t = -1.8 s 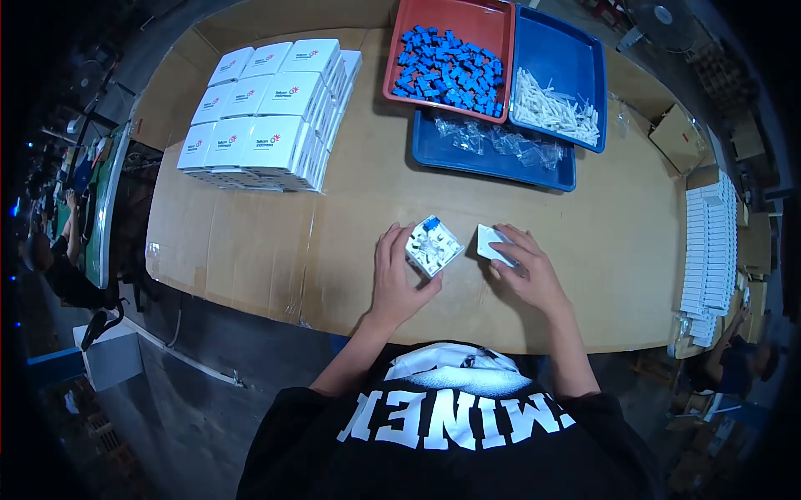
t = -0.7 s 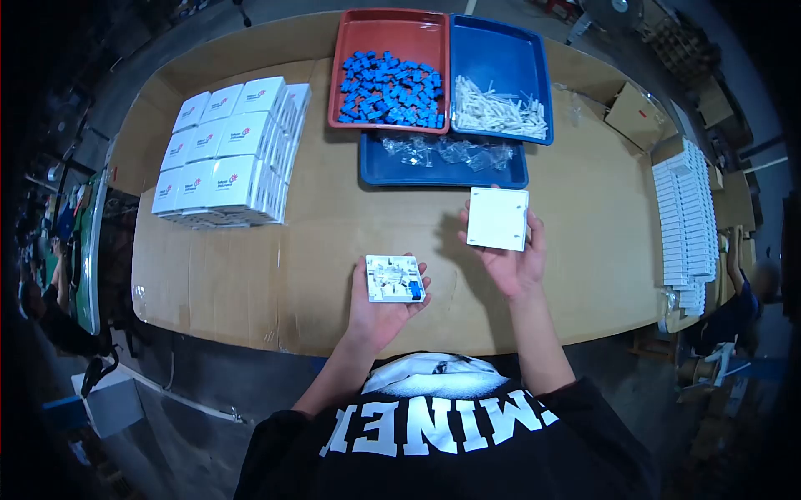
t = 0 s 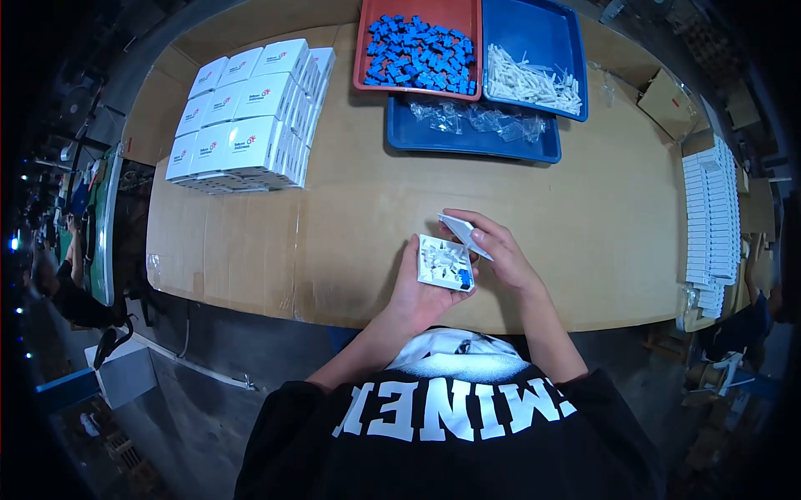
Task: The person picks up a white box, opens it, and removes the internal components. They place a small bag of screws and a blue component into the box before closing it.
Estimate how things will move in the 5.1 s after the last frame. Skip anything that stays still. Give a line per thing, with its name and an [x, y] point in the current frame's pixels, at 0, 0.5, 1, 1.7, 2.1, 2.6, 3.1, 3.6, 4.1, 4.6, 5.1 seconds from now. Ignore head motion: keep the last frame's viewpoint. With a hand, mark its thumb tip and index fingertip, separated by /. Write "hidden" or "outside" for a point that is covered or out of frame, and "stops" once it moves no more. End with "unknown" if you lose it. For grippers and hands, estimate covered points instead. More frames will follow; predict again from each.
white plastic box base with blue connector: [444, 264] [443, 267] [442, 269] [440, 275] [434, 282] [437, 287] [440, 285] [463, 267] [444, 263] [448, 268] [452, 259]
white plastic box lid with logo: [466, 236] [447, 250] [445, 249] [444, 257] [453, 275] [455, 283] [456, 280] [466, 277] [462, 257] [466, 255] [522, 217]
left hand: [414, 237]/[460, 239] [415, 241]/[455, 238] [418, 238]/[454, 239] [416, 239]/[455, 243] [419, 241]/[457, 246] [410, 249]/[461, 251] [439, 249]/[465, 256] [472, 279]/[483, 243] [435, 234]/[464, 224] [431, 229]/[469, 232] [425, 231]/[466, 235]
right hand: [470, 231]/[449, 214] [449, 260]/[431, 239] [444, 252]/[429, 237] [442, 264]/[430, 240] [444, 313]/[435, 258] [450, 319]/[438, 265] [456, 308]/[444, 252] [486, 270]/[473, 255] [473, 265]/[485, 213] [457, 285]/[460, 236] [539, 222]/[508, 196]

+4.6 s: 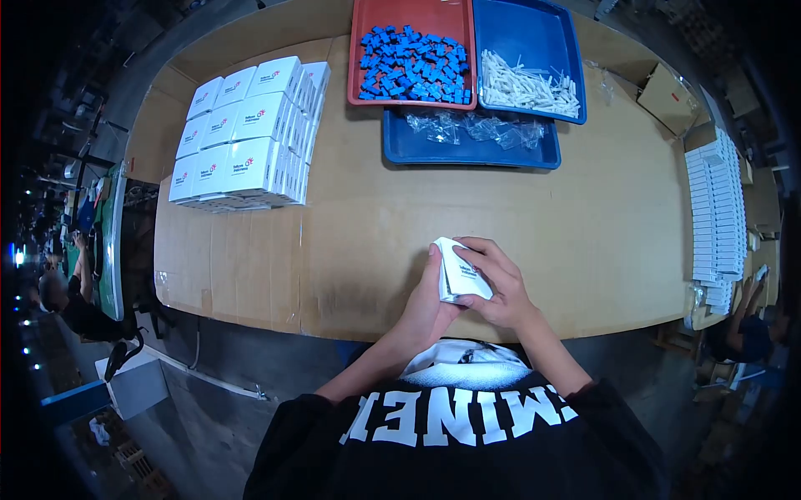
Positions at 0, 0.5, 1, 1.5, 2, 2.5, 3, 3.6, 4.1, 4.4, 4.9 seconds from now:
white plastic box base with blue connector: [448, 282] [452, 273] [451, 274] [452, 272] [448, 274] [447, 276] [446, 279] [441, 289] [441, 296] [444, 304] [465, 281]
white plastic box lid with logo: [464, 270] [520, 229] [476, 242] [457, 241] [451, 257] [450, 256] [447, 257] [452, 284] [453, 291] [457, 302] [466, 293]
left hand: [429, 245]/[468, 246] [424, 246]/[466, 248] [423, 249]/[469, 251] [424, 247]/[465, 245] [422, 249]/[461, 246] [424, 248]/[460, 248] [424, 246]/[459, 249] [427, 253]/[459, 256] [426, 261]/[456, 260] [439, 271]/[469, 274] [468, 301]/[473, 267]
right hand: [456, 300]/[457, 251] [537, 233]/[506, 207] [487, 234]/[461, 217] [471, 248]/[448, 230] [453, 264]/[437, 244] [447, 258]/[433, 246] [444, 256]/[434, 250] [448, 294]/[440, 259] [446, 322]/[439, 267] [457, 330]/[449, 274] [484, 289]/[474, 267]

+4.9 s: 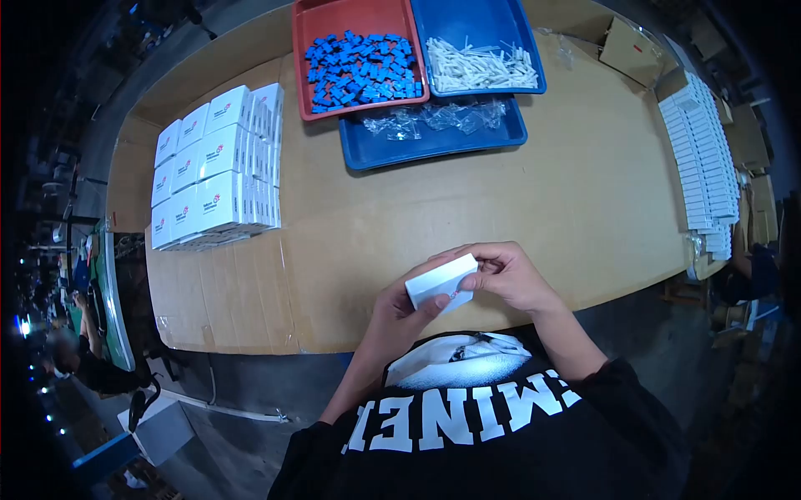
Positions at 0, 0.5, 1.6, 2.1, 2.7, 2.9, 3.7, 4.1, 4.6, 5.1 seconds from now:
white plastic box base with blue connector: [441, 278] [451, 288] [441, 257] [449, 276] [446, 273] [446, 274] [453, 247] [451, 246] [436, 238] [417, 253]
white plastic box lid with logo: [444, 289] [454, 297] [444, 272] [453, 289] [450, 284] [449, 284] [454, 263] [453, 255] [436, 242] [422, 253]
left hand: [446, 297]/[447, 262] [456, 311]/[460, 274] [433, 283]/[424, 245] [447, 302]/[446, 266] [445, 297]/[445, 263] [444, 295]/[445, 262] [441, 279]/[429, 252] [444, 274]/[433, 251] [425, 264]/[419, 248] [432, 264]/[389, 221]
right hand: [462, 282]/[449, 261] [480, 296]/[459, 275] [462, 277]/[453, 251] [468, 297]/[460, 264] [465, 293]/[458, 262] [465, 290]/[458, 261] [472, 258]/[465, 232] [477, 239]/[465, 223] [452, 251]/[446, 227] [438, 257]/[435, 237]

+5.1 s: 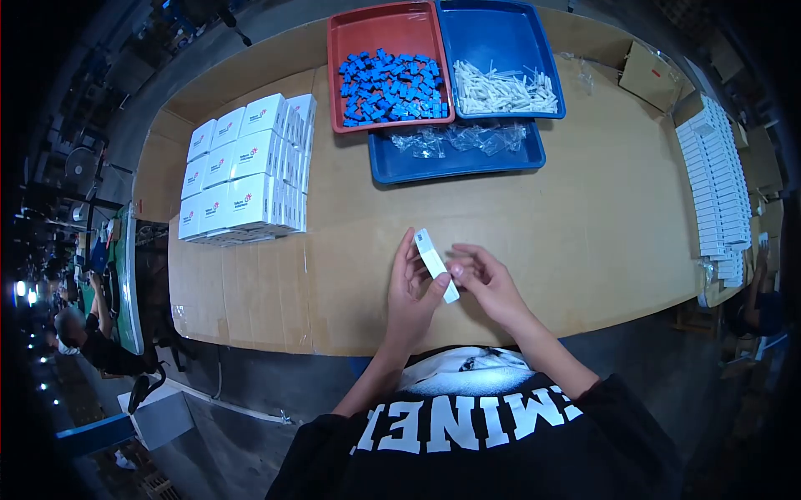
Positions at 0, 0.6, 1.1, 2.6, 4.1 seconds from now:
white plastic box base with blue connector: [434, 265] [441, 280] [446, 283] [439, 273] [447, 262]
white plastic box lid with logo: [439, 265] [450, 277] [455, 282] [446, 271] [452, 269]
left hand: [448, 275]/[410, 233] [416, 261]/[458, 263] [428, 267]/[459, 264] [424, 264]/[445, 251] [447, 285]/[441, 247]
right hand: [454, 269]/[453, 251] [440, 307]/[443, 252] [443, 317]/[442, 260] [448, 306]/[442, 246] [468, 275]/[472, 231]

